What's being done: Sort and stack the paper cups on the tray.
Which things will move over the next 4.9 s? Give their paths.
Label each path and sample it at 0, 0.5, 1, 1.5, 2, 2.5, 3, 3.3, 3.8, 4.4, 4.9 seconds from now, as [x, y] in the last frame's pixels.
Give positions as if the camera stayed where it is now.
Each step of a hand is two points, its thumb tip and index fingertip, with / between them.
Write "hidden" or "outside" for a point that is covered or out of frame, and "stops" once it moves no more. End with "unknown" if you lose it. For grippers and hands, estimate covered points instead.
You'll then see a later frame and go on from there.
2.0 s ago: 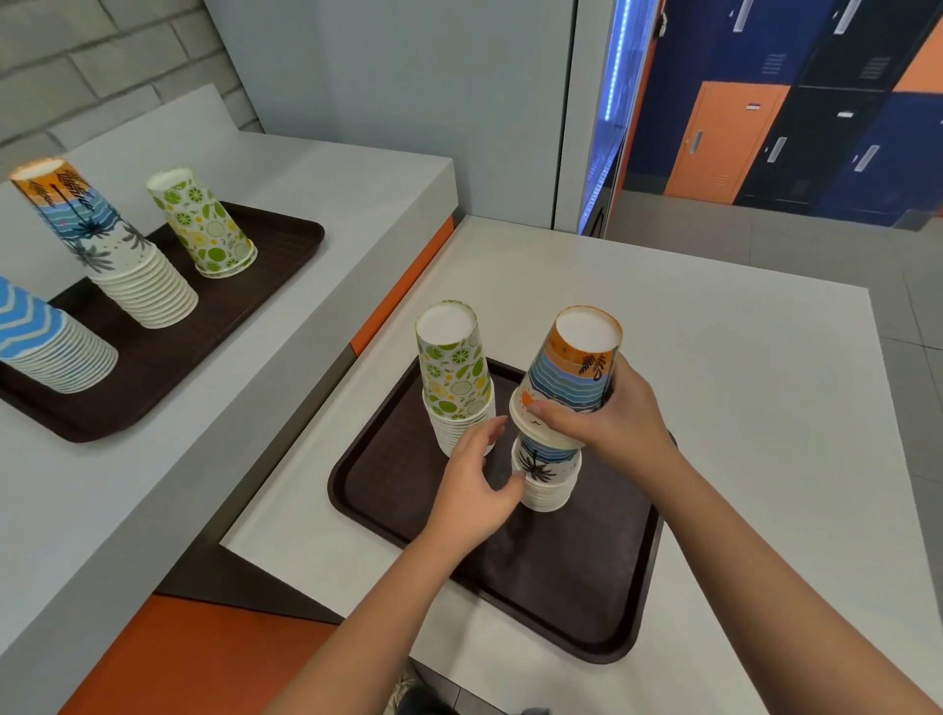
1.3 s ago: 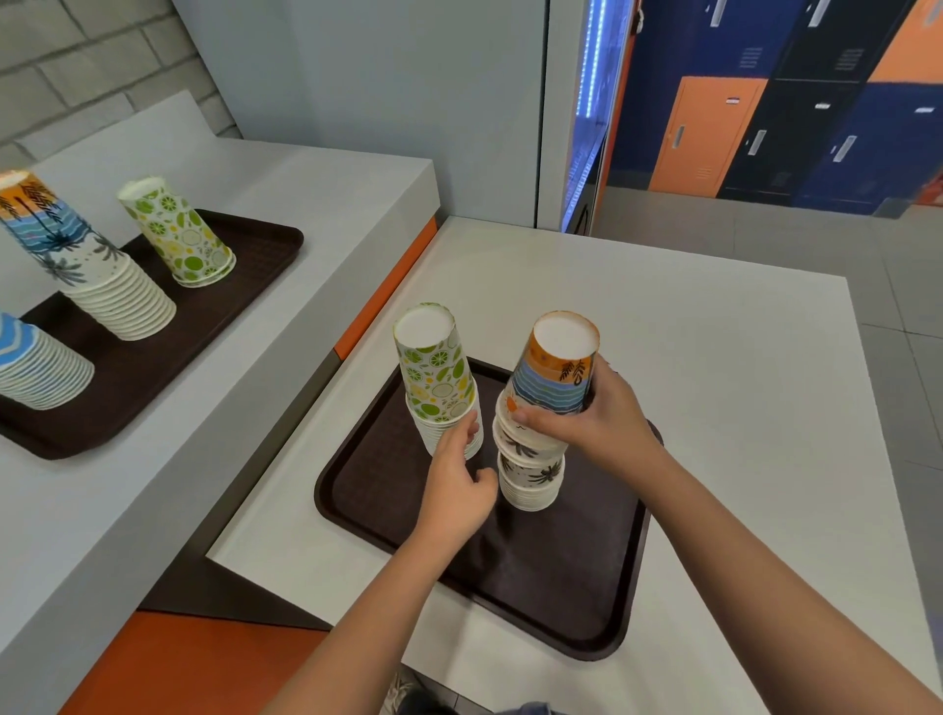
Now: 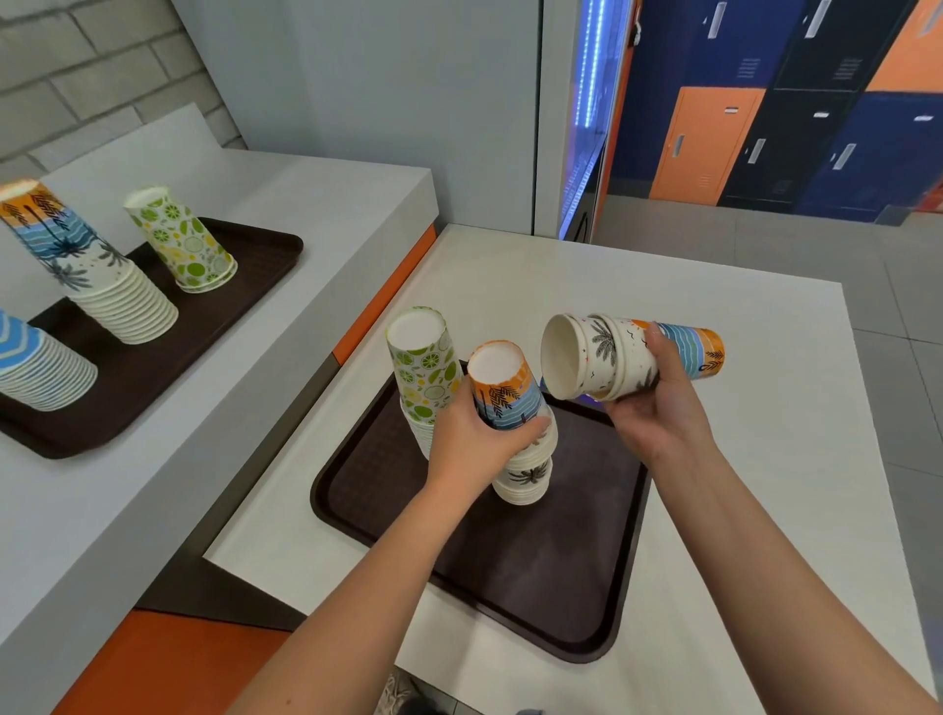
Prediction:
stack of palm-print paper cups: [631, 357] [553, 250] [201, 131] outside outside outside stops
stack of palm-print paper cups: [511, 404] [324, 267] outside [49, 223] [73, 267] stops
stack of palm-print paper cups: [522, 478] [522, 478] [522, 478] [522, 478] [522, 478] [522, 478] [522, 478] [521, 448] [532, 417] [580, 372] [402, 231]
stack of palm-print paper cups: hidden hidden hidden hidden hidden hidden hidden [503, 491] [503, 491] [498, 474] [188, 316]
left hand: [548, 419]/[501, 371] [372, 269]/[332, 245] outside [84, 217]/[5, 219] [93, 274]/outside [145, 290]/[129, 264] [374, 406]/[375, 396] [425, 461]/[428, 450] [467, 483]/[462, 451] [520, 494]/[490, 435] [221, 328]/[161, 282]
right hand: [637, 327]/[627, 326] [579, 216]/[557, 223] [198, 95]/[207, 105] outside outside/[18, 181] [197, 226]/[209, 193] [452, 439]/[510, 372] [486, 468]/[516, 410] [499, 429]/[539, 374] [573, 353]/[580, 342] [386, 205]/[395, 200]

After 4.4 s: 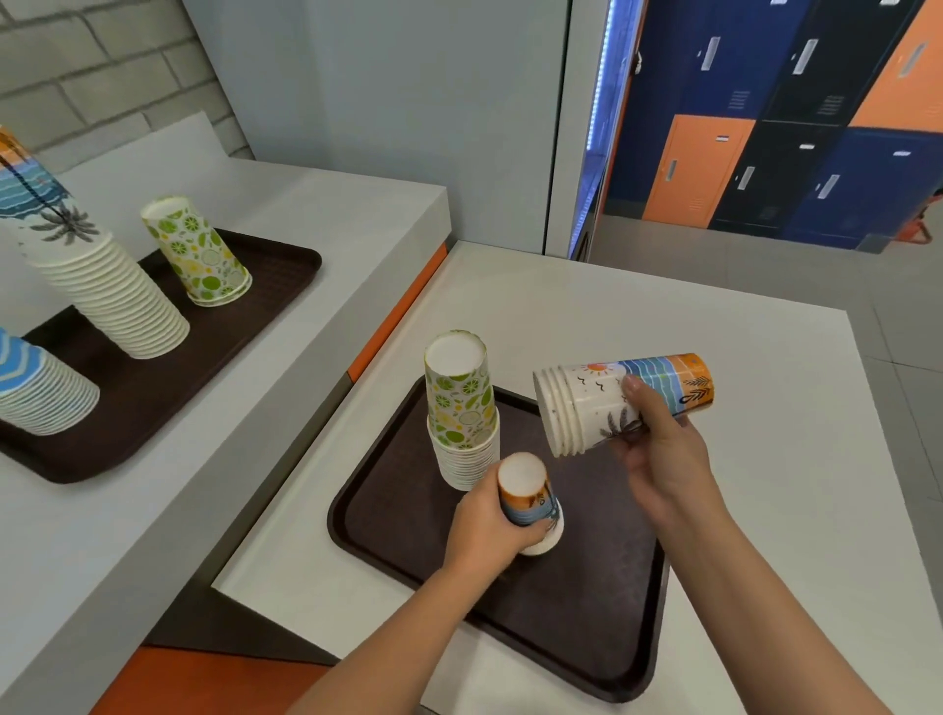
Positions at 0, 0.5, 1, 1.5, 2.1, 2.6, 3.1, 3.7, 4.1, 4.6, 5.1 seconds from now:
stack of palm-print paper cups: [622, 401] [461, 258] [76, 38] outside outside outside stops
stack of palm-print paper cups: [529, 501] [238, 340] outside [13, 185] [41, 228] stops
stack of green citrus-print cups: [461, 392] [461, 392] [461, 392] [461, 392] [461, 392] [461, 392] [461, 394] [464, 386] [485, 356] [579, 361] [578, 390]
stack of green citrus-print cups: [467, 470] [467, 470] [467, 470] [467, 470] [467, 470] [467, 470] [467, 470] [467, 470] [467, 470] [470, 431] [470, 431]
left hand: [555, 524]/[521, 461] [273, 353]/[209, 303] outside [49, 187]/outside outside [229, 266]/[198, 213] [365, 353]/[359, 318] [370, 385]/[366, 356] [392, 406]/[390, 376] [496, 454]/[459, 382] [497, 446]/[449, 391]
right hand: [623, 384]/[626, 371] [448, 231]/[451, 224] outside outside outside/[27, 60] [275, 208]/[316, 167] [417, 429]/[457, 346] [422, 407]/[463, 350] [441, 365]/[493, 313] [566, 325]/[568, 332] [582, 354]/[581, 363]

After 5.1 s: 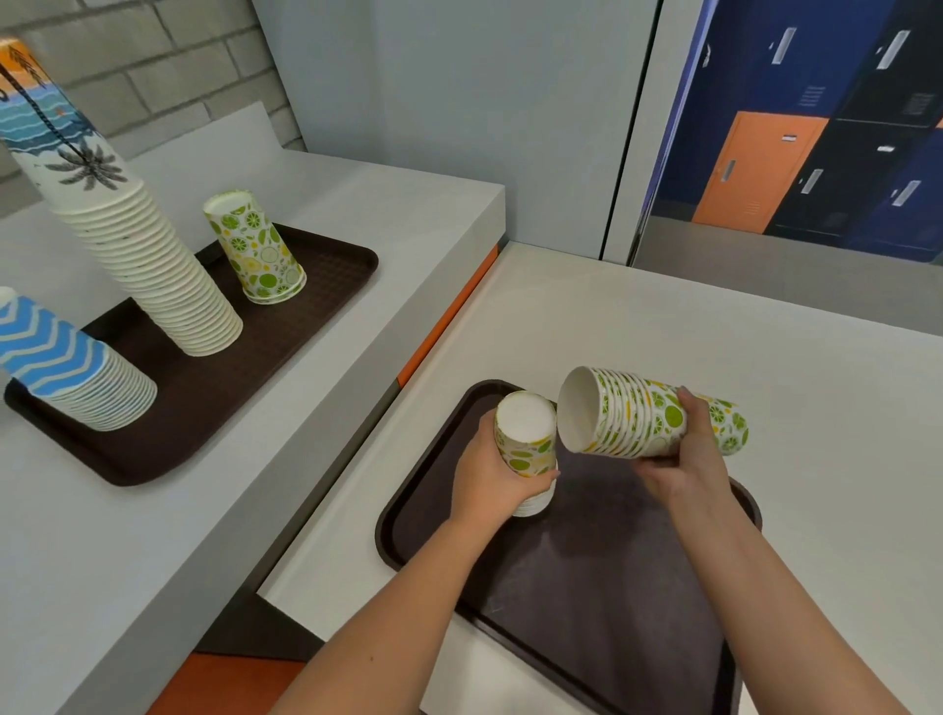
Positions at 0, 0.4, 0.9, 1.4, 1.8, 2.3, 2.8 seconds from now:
stack of green citrus-print cups: [651, 416] [642, 419] [540, 334] [412, 204] [339, 89] [217, 145] [227, 162]
stack of green citrus-print cups: [526, 450] [495, 436] [312, 235] [210, 122] [257, 212] [255, 259] [255, 259]
left hand: [564, 474]/[511, 409] [534, 446]/[470, 400] [352, 227]/[271, 201] [248, 121]/[161, 84] [299, 204]/[210, 192] [130, 257]/[123, 236] [37, 290]/[12, 260]
right hand: [666, 380]/[658, 388] [659, 385]/[648, 394] [546, 293]/[537, 307] [393, 151]/[399, 169] [291, 40]/[338, 69] [154, 152]/[206, 100] [180, 177]/[217, 122]

